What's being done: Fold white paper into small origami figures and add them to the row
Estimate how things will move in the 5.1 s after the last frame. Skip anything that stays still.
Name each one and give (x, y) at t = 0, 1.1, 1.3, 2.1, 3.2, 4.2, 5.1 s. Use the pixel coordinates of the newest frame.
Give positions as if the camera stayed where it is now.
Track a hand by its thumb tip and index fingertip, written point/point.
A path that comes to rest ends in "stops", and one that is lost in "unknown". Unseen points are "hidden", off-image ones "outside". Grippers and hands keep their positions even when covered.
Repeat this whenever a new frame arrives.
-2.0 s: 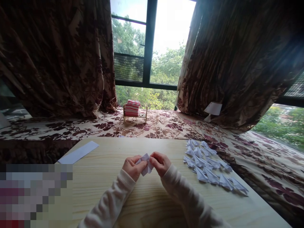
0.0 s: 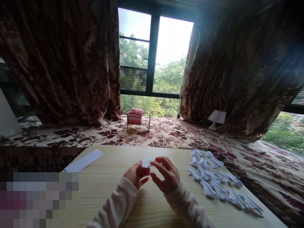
left hand: (143, 161)/(147, 164) (148, 161)/(150, 169) (147, 161)/(149, 167) (145, 157)/(150, 162) (146, 159)/(147, 162) (150, 166)/(149, 170) (152, 168)/(151, 169)
right hand: (152, 172)/(149, 165) (155, 169)/(151, 170) (158, 165)/(154, 166) (161, 164)/(155, 165) (158, 161)/(156, 162) (152, 171)/(150, 175) (152, 165)/(153, 170)

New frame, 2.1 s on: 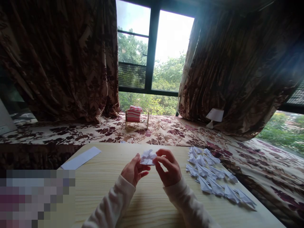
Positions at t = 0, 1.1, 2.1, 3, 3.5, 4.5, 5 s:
small white origami figure: (148, 158) (147, 157) (145, 159) (146, 159) (145, 160) (147, 163) (147, 169)
left hand: (142, 154)/(148, 159) (144, 156)/(144, 159) (148, 163)/(147, 167) (150, 165)/(149, 166) (151, 166)/(150, 168) (149, 164)/(146, 163) (148, 164)/(149, 165)
right hand: (158, 161)/(153, 162) (155, 158)/(153, 159) (149, 168)/(147, 172) (150, 162)/(151, 167) (149, 164)/(150, 169) (155, 158)/(153, 157) (152, 164)/(149, 162)

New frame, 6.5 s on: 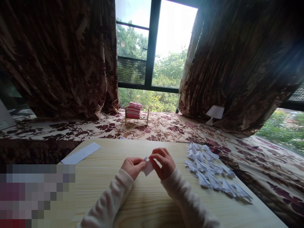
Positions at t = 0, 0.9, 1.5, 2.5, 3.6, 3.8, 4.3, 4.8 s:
small white origami figure: (148, 166) (147, 159) (147, 158) (150, 161) (146, 164) (147, 165) (143, 157) (144, 158)
left hand: (147, 161)/(147, 163) (148, 159)/(148, 159) (149, 161)/(148, 161) (150, 163)/(150, 164) (144, 157)/(142, 162) (145, 158)/(144, 163) (139, 152)/(139, 154) (142, 153)/(141, 155)

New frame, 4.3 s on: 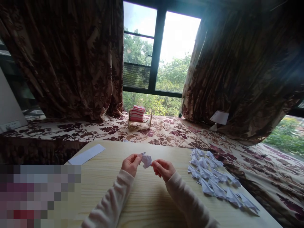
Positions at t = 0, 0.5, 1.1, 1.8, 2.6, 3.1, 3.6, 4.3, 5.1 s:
small white origami figure: (146, 160) (148, 161) (147, 163) (214, 189) (259, 218) (264, 220) (223, 206) (190, 186) (189, 191)
left hand: (142, 155)/(142, 157) (145, 155)/(145, 158) (147, 158)/(146, 163) unknown
right hand: (153, 160)/(152, 166) (151, 161)/(150, 166) (149, 163)/(152, 170) (224, 192)/(220, 199) outside (271, 224)/(275, 220) (237, 223)/outside (197, 193)/(191, 192) (196, 198)/(192, 199)

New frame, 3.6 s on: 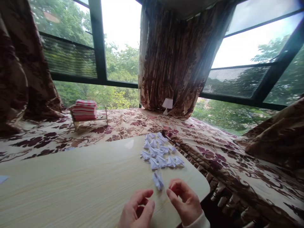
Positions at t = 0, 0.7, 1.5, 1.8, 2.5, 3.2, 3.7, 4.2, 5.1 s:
small white origami figure: (158, 181) (134, 178) (124, 188) (122, 194) (123, 189) (150, 187) (145, 177) (136, 139) (137, 145)
white paper sheet: (3, 179) (3, 179) (3, 179) (3, 179) (3, 179) (3, 179) (3, 179) (3, 179) outside
left hand: (152, 198)/(153, 192) (111, 196)/(114, 190) (122, 195)/(127, 188) (123, 196)/(128, 190) (124, 201)/(128, 195) (151, 182)/(152, 182) (143, 172)/(143, 172) unknown
right hand: (168, 188)/(171, 192) (140, 180)/(136, 182) (130, 191)/(130, 192) (127, 193)/(126, 195) (127, 190)/(127, 198) (161, 195)/(158, 190) (154, 172)/(150, 174) (137, 136)/(138, 134) (76, 196)/(69, 202)

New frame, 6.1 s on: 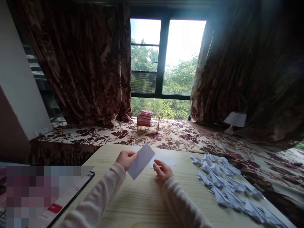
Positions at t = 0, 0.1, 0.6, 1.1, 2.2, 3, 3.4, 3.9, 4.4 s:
white paper sheet: (141, 161) (144, 164) (141, 159) (149, 167) (150, 174) (158, 168) (153, 170) (153, 171) (154, 172)
white paper sheet: hidden hidden hidden hidden hidden (140, 170) (142, 175) (137, 180) (140, 182)
white paper sheet: (165, 161) (165, 161) (152, 179) (156, 181) stops
left hand: (139, 153)/(138, 155) (143, 157)/(142, 160) (139, 156)/(137, 157) (145, 158)/(147, 160) (148, 161)/(147, 163) (140, 162)/(140, 161) (146, 159)/(148, 163) (142, 158)/(142, 164) (142, 161)/(143, 166)
right hand: (154, 163)/(153, 161) (159, 160)/(158, 156) (148, 169)/(148, 165) (154, 160)/(154, 162) (152, 163)/(151, 166) (157, 159)/(158, 162) (152, 161)/(151, 165) (154, 166)/(153, 167) (156, 166)/(152, 165)

